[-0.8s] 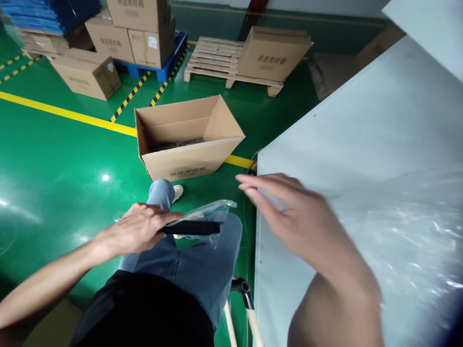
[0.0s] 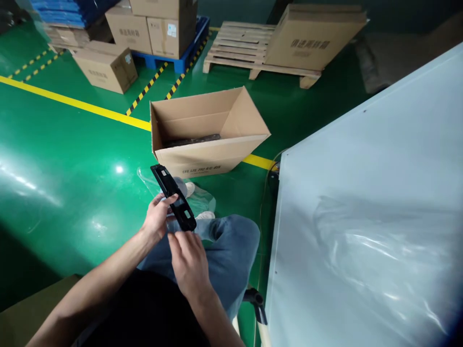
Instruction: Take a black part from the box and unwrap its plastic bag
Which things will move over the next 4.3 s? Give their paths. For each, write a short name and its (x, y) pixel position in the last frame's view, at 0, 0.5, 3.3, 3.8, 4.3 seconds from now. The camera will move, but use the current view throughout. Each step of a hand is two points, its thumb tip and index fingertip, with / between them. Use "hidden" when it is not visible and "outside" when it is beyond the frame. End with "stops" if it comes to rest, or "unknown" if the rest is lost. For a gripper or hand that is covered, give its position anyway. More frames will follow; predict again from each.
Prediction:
long black plastic part: (174, 198) (181, 166) hidden hidden hidden
small clear plastic bag: (187, 198) (192, 183) hidden hidden hidden
left hand: (182, 194)/(172, 196) (190, 170)/(184, 168) unknown
right hand: (175, 237)/(168, 233) (195, 245)/(189, 237) unknown

